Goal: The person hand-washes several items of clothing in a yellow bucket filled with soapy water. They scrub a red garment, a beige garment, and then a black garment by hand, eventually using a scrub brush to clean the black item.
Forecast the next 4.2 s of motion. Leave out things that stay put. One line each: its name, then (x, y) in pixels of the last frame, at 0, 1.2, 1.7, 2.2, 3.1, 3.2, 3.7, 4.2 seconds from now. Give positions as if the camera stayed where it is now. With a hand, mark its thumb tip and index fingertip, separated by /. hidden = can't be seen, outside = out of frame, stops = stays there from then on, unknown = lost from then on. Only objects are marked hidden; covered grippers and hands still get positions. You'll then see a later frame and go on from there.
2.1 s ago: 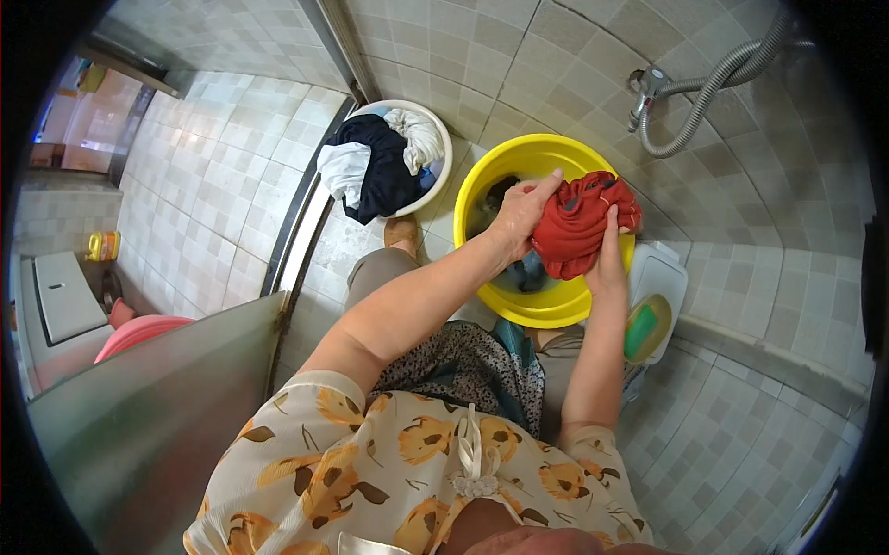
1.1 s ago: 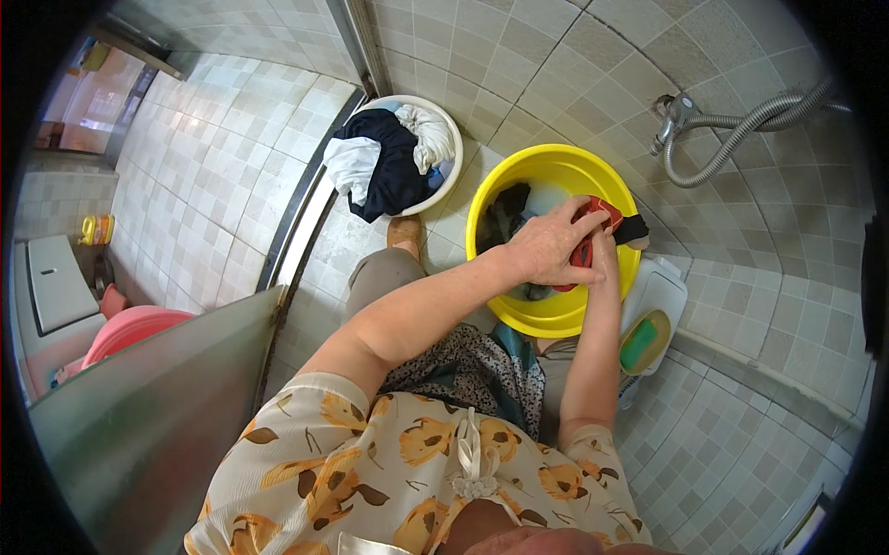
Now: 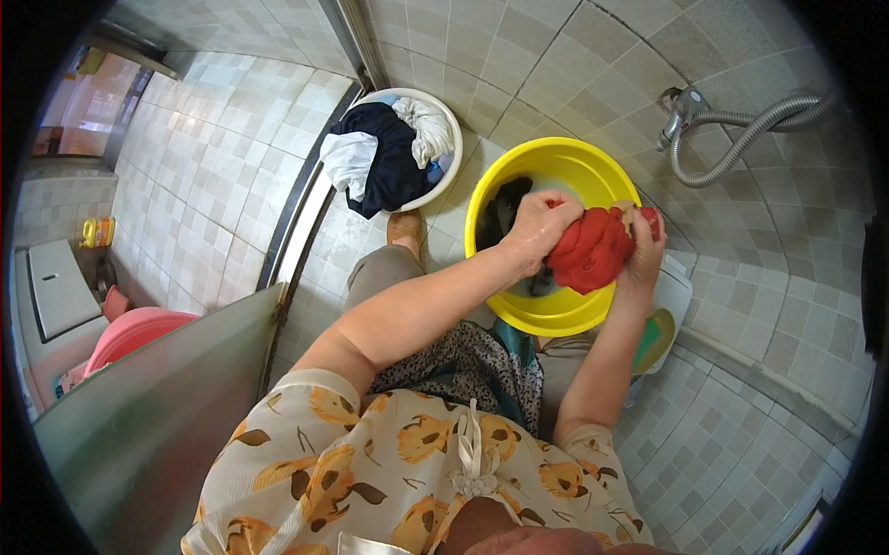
red garment: (594, 247) (582, 282) (520, 164) (417, 128) (415, 145) stops
bunch of black clothing: (503, 218) (503, 218) (503, 218) (503, 218) (503, 218) (503, 218) (522, 253) (523, 254)
left hand: (581, 210)/(587, 209) (588, 262)/(589, 253) (492, 109)/(498, 115) (392, 146)/(381, 130) (576, 176)/(575, 179) (569, 190)/(570, 195) (539, 169)/(544, 171) (543, 159)/(547, 162)
right hand: (642, 212)/(637, 203) (569, 218)/(561, 219) (605, 195)/(576, 177) (574, 194)/(546, 199) (573, 216)/(573, 216) (569, 224)/(569, 226) (519, 250)/(540, 233) (528, 235)/(529, 226)

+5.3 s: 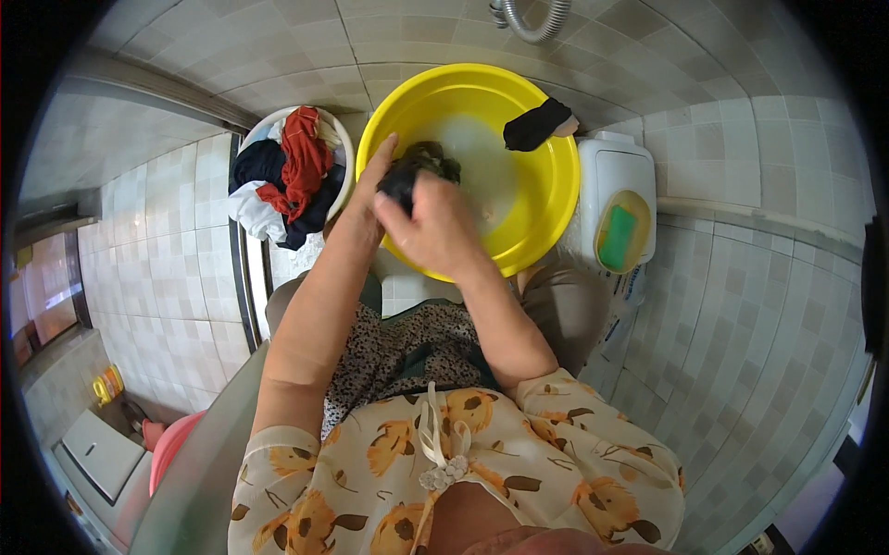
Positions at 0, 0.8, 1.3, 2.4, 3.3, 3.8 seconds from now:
bunch of black clothing: (413, 178) (417, 164) (396, 163) (417, 195) (453, 199) (453, 199)
beige garment: hidden hidden (454, 186) (470, 149) (477, 129) (496, 149)
left hand: (397, 136)/(425, 143) (395, 134)/(397, 120) (389, 151)/(389, 132) (457, 220)/(467, 201) (456, 138)/(468, 132) (472, 131)/(470, 122)
right hand: (382, 200)/(399, 198) (479, 220)/(484, 211) (460, 156)/(463, 148) (486, 131)/(485, 121) (516, 122)/(508, 86) (543, 104)/(531, 89)

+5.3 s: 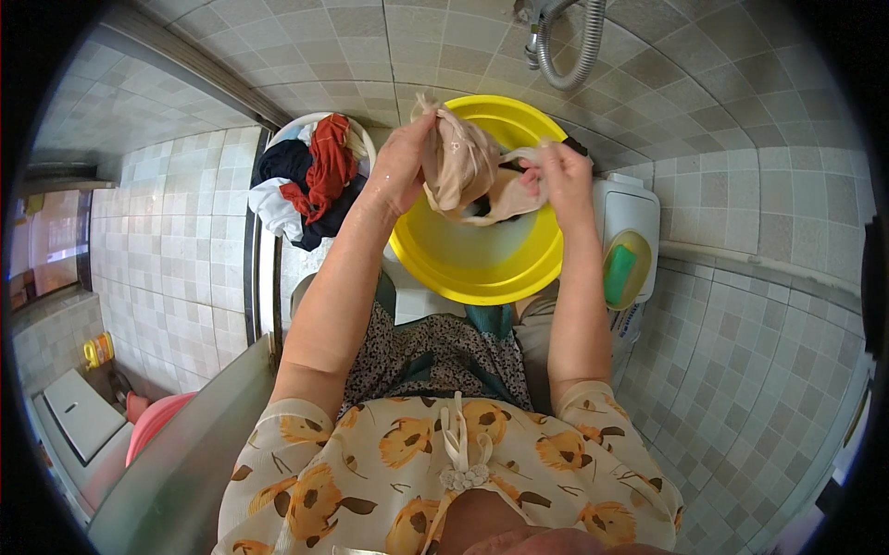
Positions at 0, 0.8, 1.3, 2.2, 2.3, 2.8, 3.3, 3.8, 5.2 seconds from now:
beige garment: (467, 166) (464, 166) (478, 148) (494, 188) (513, 192) (554, 196) (534, 198) (553, 192) (468, 224)
left hand: (428, 108)/(452, 117) (432, 116)/(437, 131) (443, 143)/(450, 132) (484, 168)/(491, 139) (494, 199)/(504, 165) (450, 181)/(439, 177) (440, 154)/(454, 155) (458, 105)/(481, 91) (429, 158)/(441, 168)
right hand: (540, 145)/(529, 154) (547, 157)/(535, 152) (565, 143)/(556, 135) (516, 166)/(512, 158) (535, 168)/(528, 159) (645, 189)/(627, 177) (628, 198)/(613, 188) (633, 214)/(631, 198) (515, 238)/(521, 236)

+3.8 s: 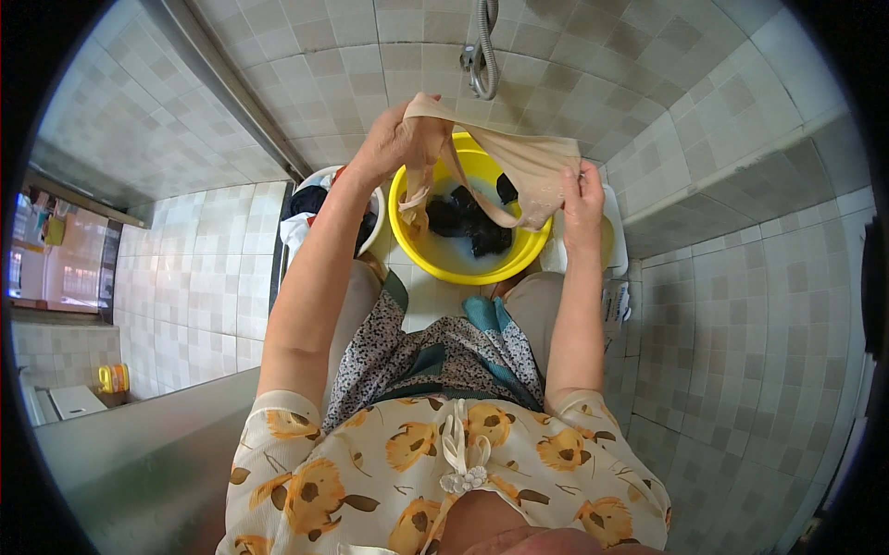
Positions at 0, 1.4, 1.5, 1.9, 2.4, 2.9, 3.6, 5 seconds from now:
beige garment: (500, 161) (454, 216) (455, 222) (460, 188) (475, 209) (475, 201) (445, 208) (440, 217)
green soap bar: (588, 246) (588, 246) (588, 246) (588, 246) (588, 246) (588, 246) (588, 246) (444, 177)
left hand: (425, 105)/(442, 105) (421, 173)/(431, 184) (430, 152)/(440, 166) (457, 136)/(473, 135) (442, 185)/(455, 173) (433, 216)/(416, 220) (416, 185)/(462, 175) (433, 180)/(464, 176)
right hand: (568, 170)/(567, 163) (488, 215)/(492, 211) (485, 230)/(491, 207) (500, 192)/(513, 170) (484, 172)/(493, 165) (502, 136)/(494, 146) (487, 168)/(491, 169) (429, 183)/(437, 161)

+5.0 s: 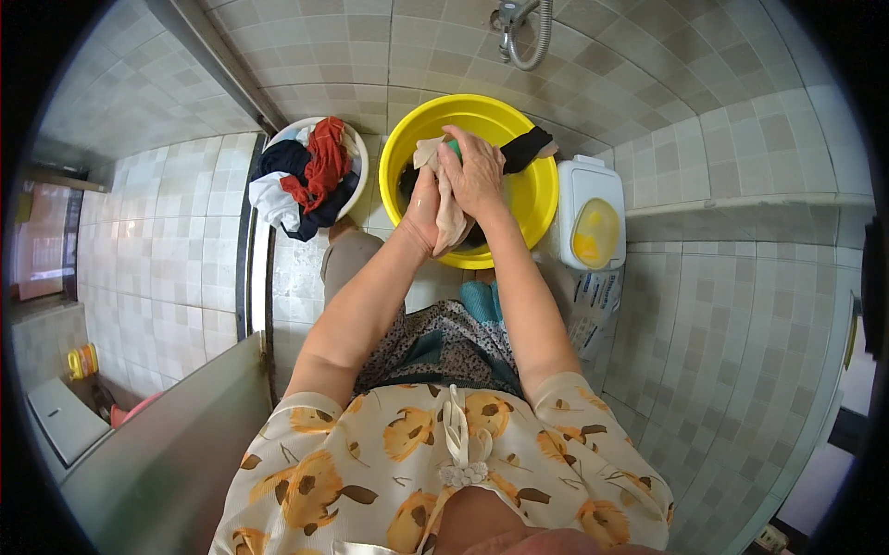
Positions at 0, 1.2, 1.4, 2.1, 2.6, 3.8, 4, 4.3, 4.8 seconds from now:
beige garment: (443, 194) (457, 189) (468, 193) (491, 170) (418, 176) (442, 185) (448, 188) (441, 199) (457, 194)
green soap bar: (454, 150) (481, 212) (495, 202) (554, 159) (419, 170) (473, 231) (502, 172) (440, 201) (440, 203)
left hand: (439, 151)/(475, 149) (435, 159)/(461, 161) (455, 157)/(479, 160) (423, 154)/(447, 169) (415, 141)/(450, 128) (429, 153)/(440, 158) (428, 156)/(445, 157) (435, 165)/(456, 161) (429, 163)/(456, 162)
right hand: (436, 155)/(446, 129) (492, 150)/(501, 145) (507, 166)/(477, 161) (549, 125)/(538, 107) (412, 169)/(418, 128) (474, 187)/(484, 179) (484, 177)/(496, 160) (425, 166)/(438, 142) (486, 178)/(468, 176)

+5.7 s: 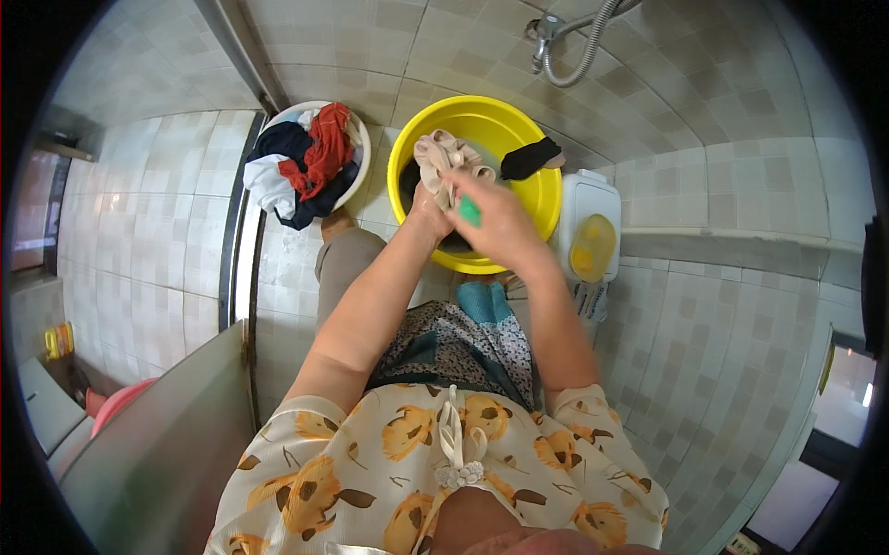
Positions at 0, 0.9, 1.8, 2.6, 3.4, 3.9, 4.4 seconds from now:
beige garment: (444, 165) (491, 192) (461, 175) (487, 178) (467, 174) (484, 178) (485, 171)
green soap bar: (469, 211) (597, 255) stops
left hand: (440, 145)/(460, 146) (489, 166)/(501, 169) (440, 131)/(475, 144) (474, 145)/(495, 149) (454, 140)/(452, 144) (473, 155)/(493, 155) (472, 151)/(489, 153)
right hand: (453, 209)/(452, 176) (596, 235)/(612, 220) (475, 174)/(462, 165) (501, 143)/(504, 149) (468, 184)/(469, 157) (496, 154)/(504, 152) (482, 142)/(491, 147)

